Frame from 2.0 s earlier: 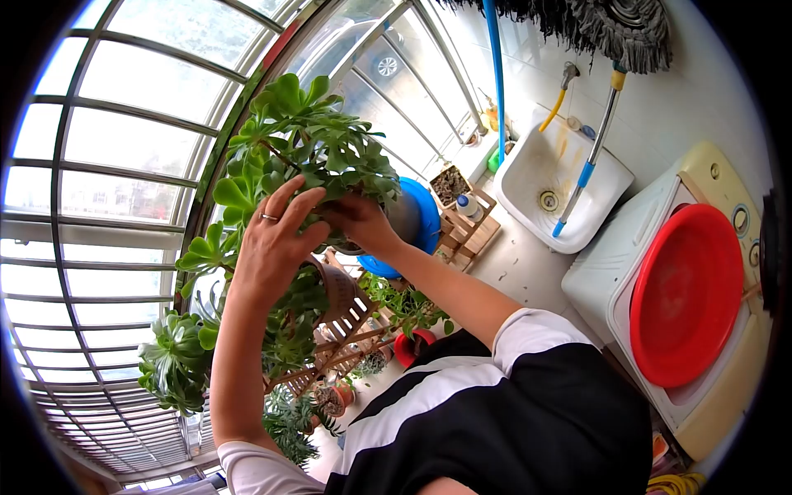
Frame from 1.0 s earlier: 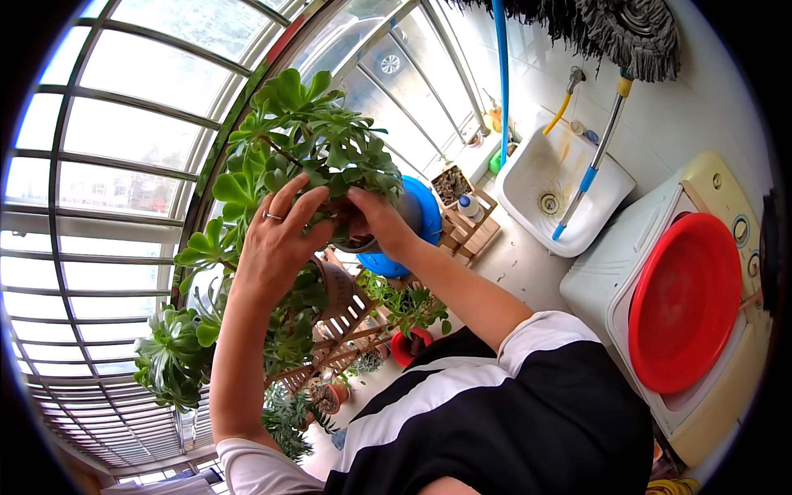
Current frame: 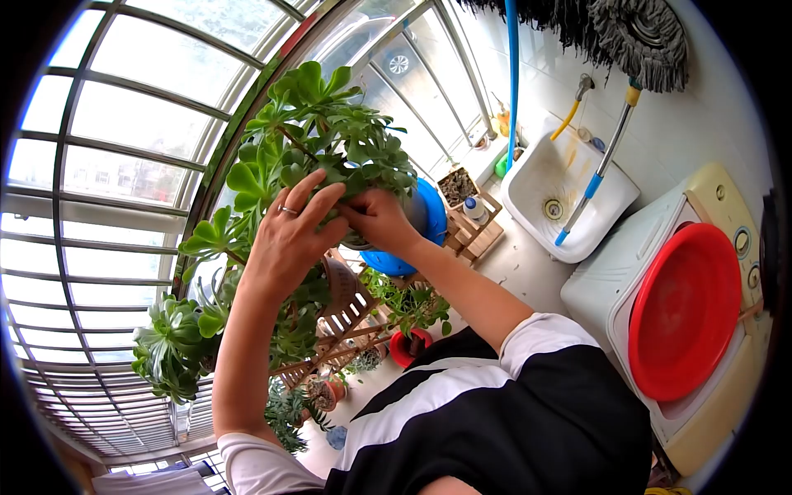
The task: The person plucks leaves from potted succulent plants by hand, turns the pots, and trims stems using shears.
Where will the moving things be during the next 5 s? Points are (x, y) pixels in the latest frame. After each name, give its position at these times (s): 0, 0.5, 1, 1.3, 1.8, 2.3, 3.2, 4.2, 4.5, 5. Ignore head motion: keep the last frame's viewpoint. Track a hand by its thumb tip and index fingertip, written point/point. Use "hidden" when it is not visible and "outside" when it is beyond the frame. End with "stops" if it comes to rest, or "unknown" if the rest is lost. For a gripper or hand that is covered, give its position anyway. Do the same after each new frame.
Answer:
right hand: (334, 208)/(331, 212) (386, 226)/(379, 235) (373, 196)/(365, 192) (367, 180)/(362, 166) (373, 179)/(347, 162) (374, 178)/(365, 179) (336, 165)/(324, 165) (352, 143)/(350, 140) (347, 150)/(343, 147) (331, 148)/(334, 145)

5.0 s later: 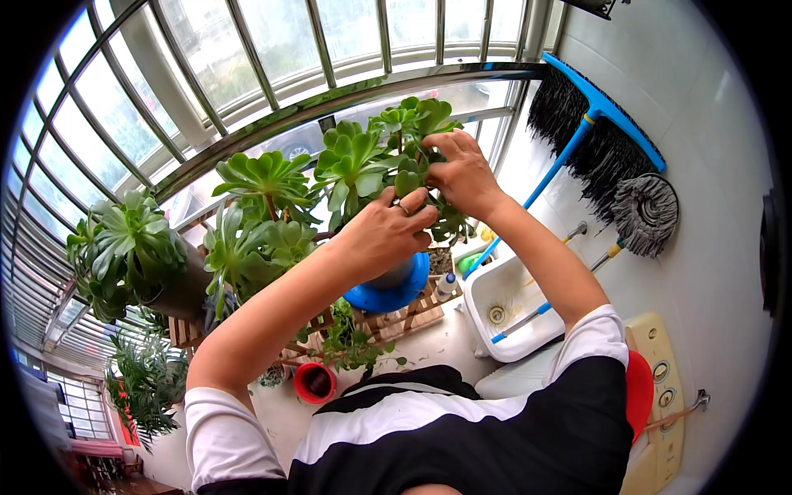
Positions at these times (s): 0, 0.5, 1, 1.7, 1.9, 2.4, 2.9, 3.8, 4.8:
left hand: (407, 247)/(418, 238) (414, 252)/(424, 245) (414, 251)/(427, 243) (409, 242)/(420, 236) (408, 242)/(419, 237) (421, 252)/(443, 245) (399, 139)/(397, 136) (388, 142)/(371, 133) (402, 135)/(394, 128)
right hand: (433, 178)/(435, 177) (473, 253)/(475, 251) (448, 190)/(446, 185) (440, 177)/(439, 174) (439, 178)/(436, 178) (474, 251)/(471, 245) (464, 154)/(460, 146) (415, 155)/(411, 150) (423, 153)/(421, 146)

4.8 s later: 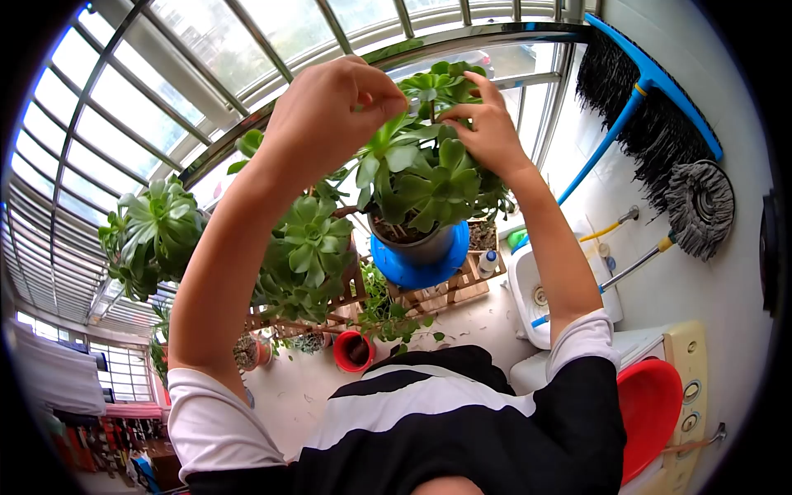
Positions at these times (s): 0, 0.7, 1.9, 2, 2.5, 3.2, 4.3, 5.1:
left hand: (397, 106)/(390, 98) (422, 255)/(423, 239) (447, 186)/(457, 175) (440, 182)/(449, 170) (413, 158)/(415, 146) (360, 295)/(359, 282) (291, 275)/(293, 258) (310, 389)/(303, 386)
right hand: (446, 123)/(444, 115) (367, 215)/(345, 203) (375, 127)/(363, 123) (371, 133)/(359, 127) (371, 150)/(356, 151) (369, 174)/(354, 172) (340, 320)/(334, 312) (313, 300)/(313, 284)

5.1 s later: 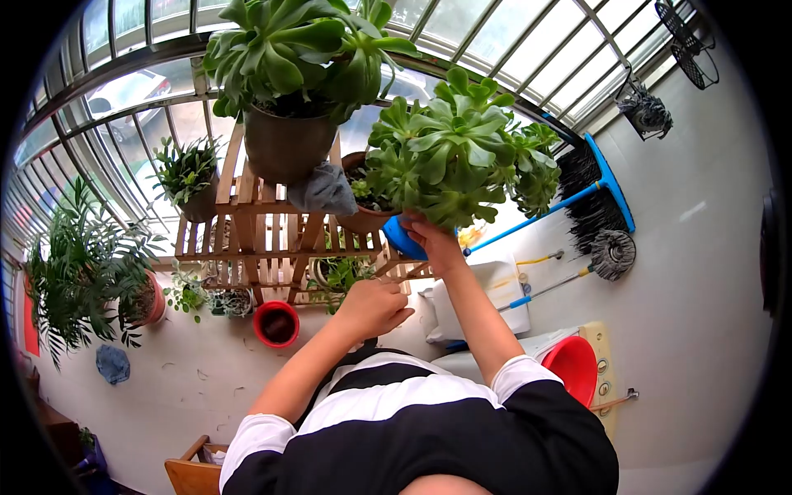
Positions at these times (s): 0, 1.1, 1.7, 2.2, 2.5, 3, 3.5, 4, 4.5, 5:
left hand: (409, 312)/(394, 311) (397, 292)/(383, 291) (350, 188)/(347, 178) (302, 58)/(315, 47) (288, 60)/(308, 30) (276, 55)/(300, 29) (271, 68)/(296, 43) (299, 133)/(297, 105) (284, 63)/(271, 58) (272, 59)/(246, 69)
right hand: (414, 224)/(412, 210) (466, 206)/(472, 185) (431, 227)/(432, 211) (358, 243)/(343, 229) (306, 135)/(303, 97) (268, 101)/(278, 86) (286, 109)/(297, 94) (319, 182)/(331, 139) (349, 311)/(329, 294) (382, 342)/(360, 335)

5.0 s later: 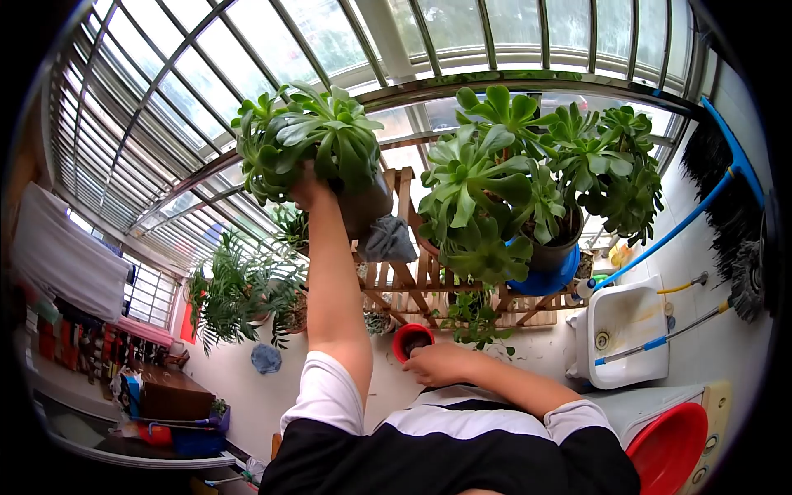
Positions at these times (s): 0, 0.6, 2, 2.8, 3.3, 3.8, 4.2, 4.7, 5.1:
small dried succulent leaf: hidden hidden (300, 368) (281, 397) (270, 324) hidden hidden hidden hidden
left hand: (307, 148)/(301, 157) (308, 152)/(301, 165) (297, 369)/(295, 369) (279, 399)/(278, 401) (268, 328)/(265, 322) (271, 244)/(272, 244) (269, 193)/(268, 189) (292, 159)/(298, 157) (267, 166)/(274, 168)
right hand: (420, 381)/(406, 370) (422, 385)/(407, 373) (367, 379)/(363, 367) (422, 376)/(414, 363) (359, 284)/(350, 275) (248, 197)/(228, 181) (259, 194)/(243, 178) (268, 198)/(243, 175) (278, 194)/(247, 174)

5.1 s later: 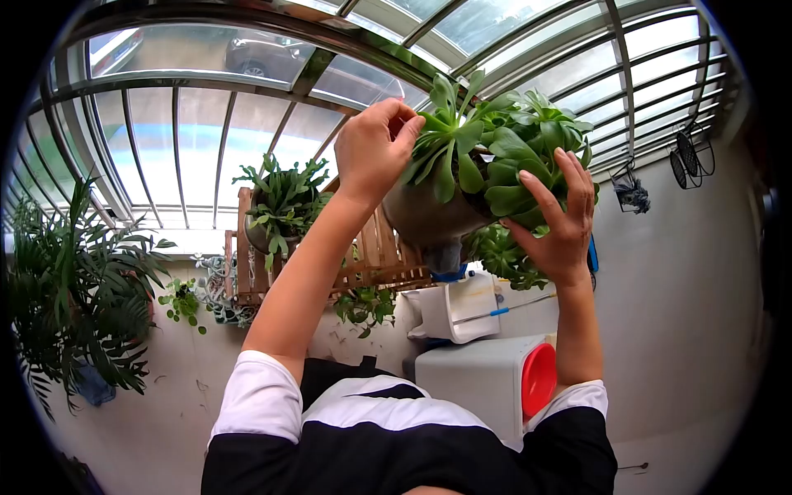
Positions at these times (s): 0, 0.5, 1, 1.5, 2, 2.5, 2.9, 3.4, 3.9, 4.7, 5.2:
left hand: (420, 117)/(409, 122) (469, 206)/(486, 169) (439, 194)/(464, 170) (461, 186)/(460, 160) (435, 159)/(423, 127) (412, 127)/(411, 100) (396, 109)/(396, 82) (399, 112)/(402, 88) (460, 166)/(450, 142) (387, 351)/(375, 345) (445, 318)/(441, 313)
right hand: (516, 219)/(521, 175) (516, 221)/(525, 182) (522, 227)/(534, 200) (523, 272)/(530, 259) (468, 249)/(495, 212) (460, 252)/(489, 211) (463, 251)/(492, 213) (461, 250)/(490, 211) (462, 249)/(493, 212) (487, 250)/(509, 223) (523, 234)/(542, 202)

